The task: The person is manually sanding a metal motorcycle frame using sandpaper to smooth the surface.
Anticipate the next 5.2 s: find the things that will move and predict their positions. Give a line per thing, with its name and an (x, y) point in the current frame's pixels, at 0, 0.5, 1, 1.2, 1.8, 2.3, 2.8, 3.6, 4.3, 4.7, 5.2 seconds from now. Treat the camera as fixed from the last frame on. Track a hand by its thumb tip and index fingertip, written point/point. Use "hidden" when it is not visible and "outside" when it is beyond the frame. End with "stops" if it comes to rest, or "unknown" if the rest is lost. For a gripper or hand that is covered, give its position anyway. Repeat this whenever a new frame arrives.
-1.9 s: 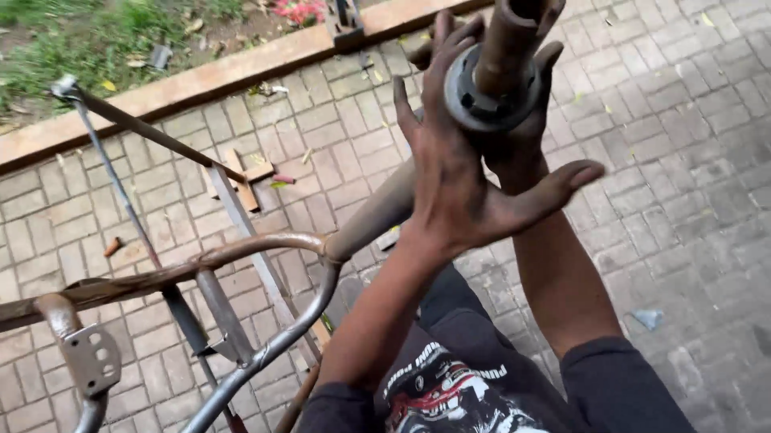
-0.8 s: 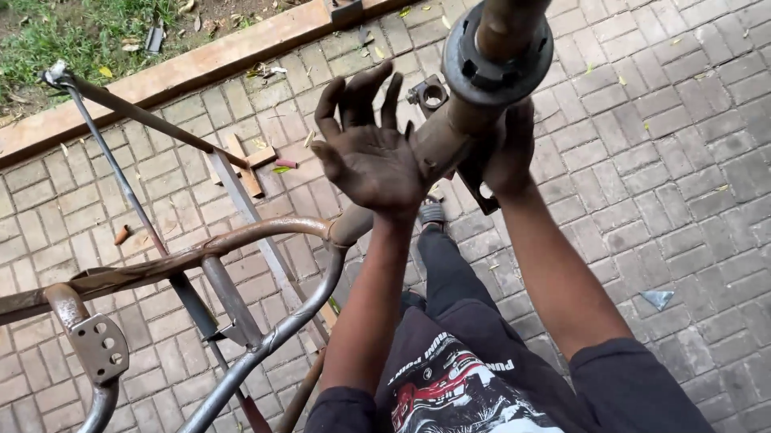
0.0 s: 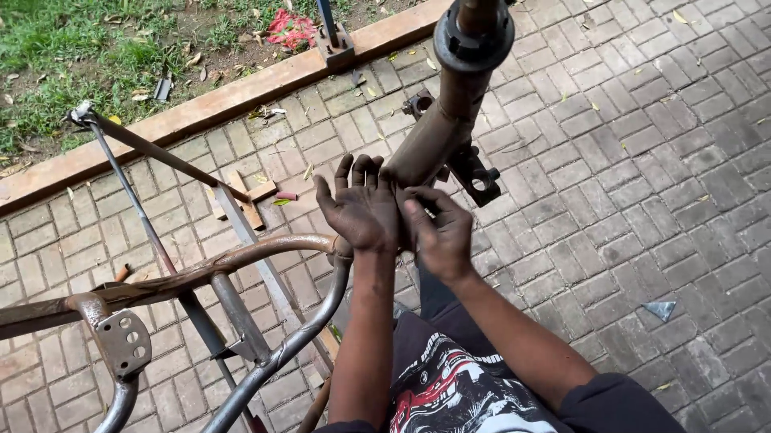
folded brown sandpaper: (408, 207) (453, 196) (498, 190) (506, 171) (464, 221) (455, 164) hidden hidden hidden hidden (362, 231)
left hand: (321, 181)/(350, 160) (451, 223)/(448, 214) (406, 217)/(371, 185) (365, 218)/(362, 203) (355, 251)/(341, 245) (413, 145)/(387, 98) (470, 146)/(437, 123) (430, 177)/(409, 133) (430, 173)/(406, 140) (430, 172)/(409, 137) (455, 147)/(437, 115)
right hand: (414, 201)/(415, 190) (452, 191)/(472, 174) (519, 153)/(499, 154) (521, 147)/(504, 149) (469, 198)/(469, 194) (462, 162)/(466, 162) (396, 203)/(403, 205) (375, 231)/(379, 226) (378, 234)/(379, 233) (378, 229)/(379, 225) (370, 236)/(373, 228)

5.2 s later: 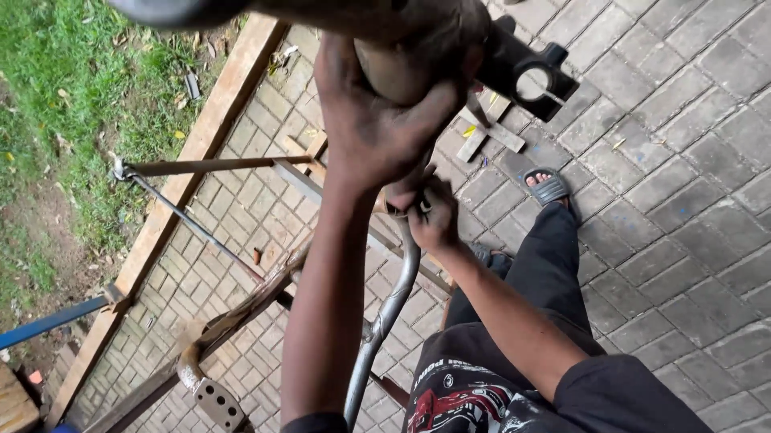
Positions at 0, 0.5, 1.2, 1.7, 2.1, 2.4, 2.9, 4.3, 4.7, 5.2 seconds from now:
folded brown sandpaper: (404, 194) (405, 188) (435, 157) (408, 189) (419, 175) (419, 171) (449, 158) (426, 170) (440, 125) (425, 98)
left hand: (456, 70)/(398, 27) (466, 62)/(408, 36) (455, 69)/(406, 21) (453, 75)/(404, 34) (460, 73)/(405, 25) (464, 65)/(412, 31) (471, 83)/(426, 16) (424, 69)/outside (422, 64)/outside (443, 63)/(372, 5)
right hand: (415, 195)/(415, 183) (410, 192)/(414, 191) (409, 172)/(415, 170) (403, 196)/(408, 205) (405, 176)/(419, 194) (401, 176)/(399, 184) (407, 164)/(414, 166) (387, 165)/(374, 163) (410, 126)/(423, 138) (420, 108)/(430, 115)

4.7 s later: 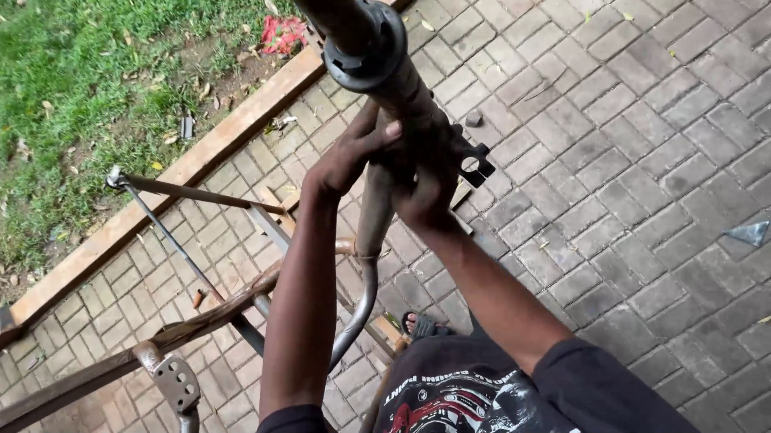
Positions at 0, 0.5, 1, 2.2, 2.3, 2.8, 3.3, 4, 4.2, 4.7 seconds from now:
folded brown sandpaper: (416, 160) (409, 146) (416, 130) (416, 138) (404, 165) (401, 130) (379, 193) (388, 200) (381, 209) (369, 224)
left hand: (410, 127)/(400, 76) (420, 133)/(384, 95) (399, 128)/(382, 101) (404, 156)/(379, 125) (417, 162)/(384, 117) (369, 136)/(366, 103) (333, 204)/(359, 189) (399, 202)/(362, 172) (418, 165)/(359, 137) (379, 216)/(360, 210)
right hand: (399, 155)/(404, 168) (405, 150)/(409, 158) (425, 134)/(421, 143) (416, 140)/(414, 148) (408, 154)/(410, 163) (412, 146)/(420, 160) (385, 201)/(408, 217) (407, 213)/(415, 219) (455, 153)/(460, 145) (364, 72)/(383, 43)

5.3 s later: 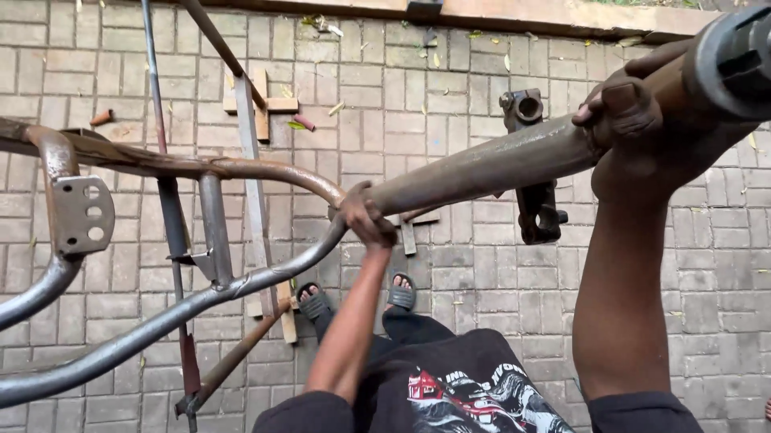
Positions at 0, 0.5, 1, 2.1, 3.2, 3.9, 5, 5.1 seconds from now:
folded brown sandpaper: (375, 210) (373, 207) (366, 208) (421, 203) hidden (525, 189) (451, 191) (436, 199)
left hand: (381, 202)/(377, 181) (371, 197)/(377, 182) (355, 195)/(371, 186) (424, 190)/(434, 164) (549, 227)/(511, 154) (526, 193)/(525, 164) (492, 200)/(457, 158) (480, 206)/(443, 169)
right hand: (621, 72)/(667, 65) (597, 78)/(743, 54) (578, 90)/(713, 81) (593, 83)/(616, 102) (596, 79)/(625, 94) (601, 94)/(638, 67) (590, 96)/(637, 59) (587, 98)/(635, 59)

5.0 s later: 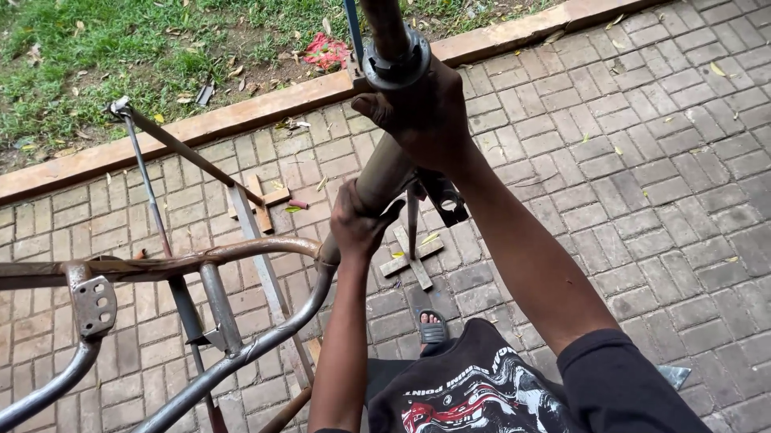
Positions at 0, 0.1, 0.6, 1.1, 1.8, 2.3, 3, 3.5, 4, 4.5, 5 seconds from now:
folded brown sandpaper: (366, 207) (361, 217) (373, 203) (386, 177) (384, 184) (389, 166) (334, 254) (353, 220) (348, 232) (351, 219) (357, 218)
left hand: (402, 203)/(361, 181) (398, 211)/(358, 193) (409, 202)/(360, 178) (421, 173)/(374, 146) (419, 187)/(371, 157) (430, 174)/(380, 140) (365, 249)/(325, 235) (396, 231)/(343, 191) (361, 275)/(335, 197) (375, 240)/(345, 196) (379, 228)/(354, 200)
right hand: (355, 107)/(372, 77) (355, 109)/(371, 77) (356, 107)/(372, 74) (358, 103)/(400, 103) (360, 101)/(389, 94) (358, 103)/(390, 96) (359, 108)/(379, 82) (359, 107)/(380, 71) (360, 107)/(381, 72) (360, 110)/(379, 78) (351, 110)/(388, 82)

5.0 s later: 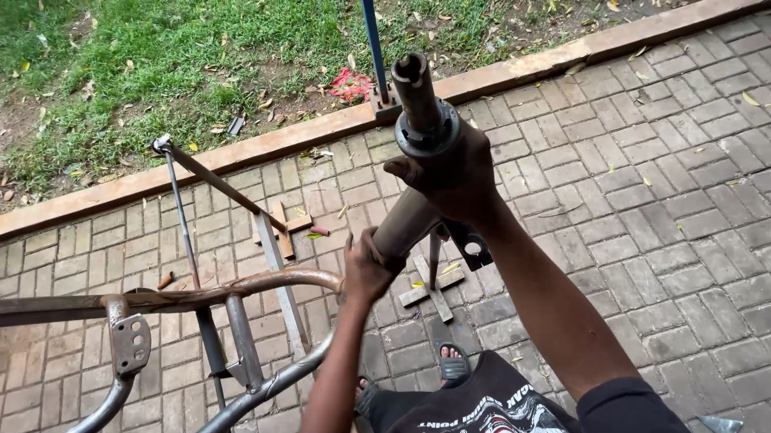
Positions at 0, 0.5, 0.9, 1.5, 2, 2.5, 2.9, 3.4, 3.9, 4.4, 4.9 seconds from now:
folded brown sandpaper: (382, 251) (382, 251) (384, 251) (372, 263) (369, 267) (375, 265) (364, 275) (358, 281) (371, 262) (424, 201) (373, 261)
left hand: (403, 262)/(379, 234) (399, 240)/(374, 228) (407, 240)/(380, 231) (400, 253)/(376, 247) (396, 255)/(360, 248) (396, 254)/(374, 253) (386, 266)/(357, 254) (380, 271)/(357, 264) (390, 258)/(374, 251) (421, 221)/(420, 180) (398, 260)/(365, 242)
right hand: (383, 159)/(419, 132) (391, 159)/(415, 131) (393, 162)/(416, 128) (395, 162)/(421, 125) (394, 159)/(415, 134) (395, 162)/(423, 129) (399, 160)/(428, 153) (396, 161)/(426, 153) (396, 165)/(418, 152) (397, 154)/(421, 130) (396, 156)/(419, 118)

